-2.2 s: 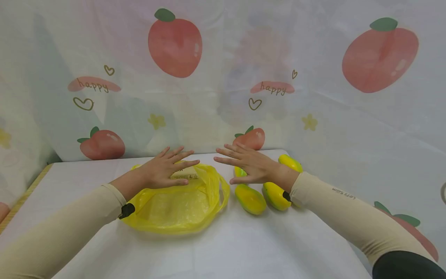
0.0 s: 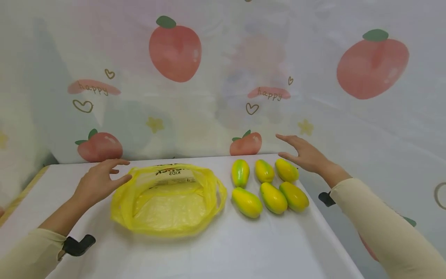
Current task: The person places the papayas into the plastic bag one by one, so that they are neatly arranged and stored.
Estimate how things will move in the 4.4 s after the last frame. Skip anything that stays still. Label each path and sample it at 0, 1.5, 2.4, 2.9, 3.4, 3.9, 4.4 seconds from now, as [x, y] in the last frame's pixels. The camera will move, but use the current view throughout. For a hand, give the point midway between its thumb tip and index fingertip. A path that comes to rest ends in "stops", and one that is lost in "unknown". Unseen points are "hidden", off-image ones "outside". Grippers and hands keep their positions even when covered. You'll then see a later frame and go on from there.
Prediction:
left hand: [140, 170] [135, 182] stops
right hand: [284, 145] [298, 155] [302, 157] [300, 160] [298, 162] [297, 164] [297, 167]

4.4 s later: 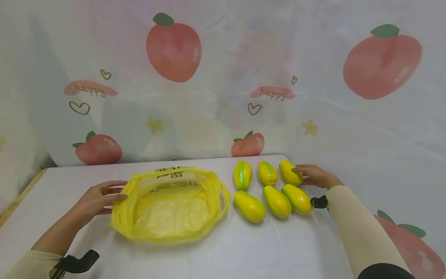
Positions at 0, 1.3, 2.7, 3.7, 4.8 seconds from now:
yellow-green papaya: [291, 173] [294, 173] [289, 167] [274, 172] [249, 182]
right hand: [301, 169] [304, 169] [299, 164] [286, 167] [262, 177]

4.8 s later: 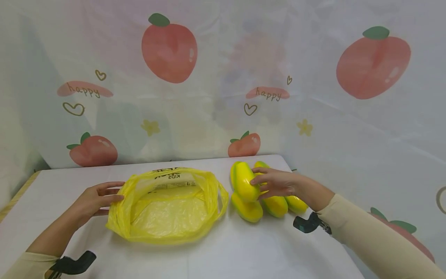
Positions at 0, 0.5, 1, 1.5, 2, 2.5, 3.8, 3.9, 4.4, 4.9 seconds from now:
yellow-green papaya: [246, 182] [235, 186] [218, 194] [201, 200] [187, 203] [174, 209] [154, 213] [154, 214] [152, 217] [148, 218]
right hand: [259, 176] [248, 180] [232, 187] [216, 193] [202, 196] [187, 202] [167, 208] [166, 209] [164, 212] [161, 213]

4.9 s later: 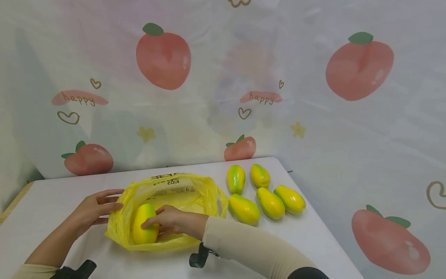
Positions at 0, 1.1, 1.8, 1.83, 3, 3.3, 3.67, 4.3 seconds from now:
right hand: [158, 219] [191, 182] [255, 141] [256, 140] [272, 161] [270, 167] [269, 171] [268, 172]

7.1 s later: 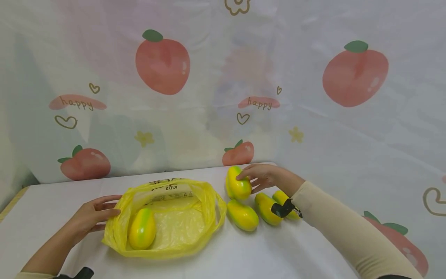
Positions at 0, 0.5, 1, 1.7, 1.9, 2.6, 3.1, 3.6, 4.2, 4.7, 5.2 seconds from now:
yellow-green papaya: [239, 183] [227, 186] [210, 191] [187, 205] [182, 209] [173, 223] [167, 230] stops
right hand: [246, 176] [235, 178] [218, 184] [195, 196] [191, 201] [183, 217] [178, 224] [176, 228] [175, 229] [176, 229] [194, 194]

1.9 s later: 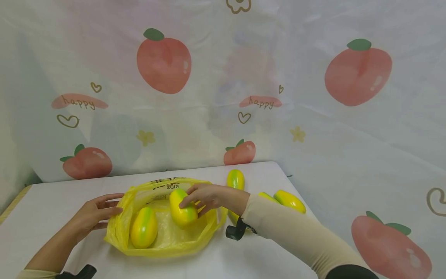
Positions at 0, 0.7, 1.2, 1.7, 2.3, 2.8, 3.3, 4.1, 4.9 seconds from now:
yellow-green papaya: [183, 208] [174, 223] [168, 229] stops
right hand: [192, 200] [184, 216] [179, 223] [177, 227] [177, 228] [177, 228] [195, 193] [246, 165] [249, 173]

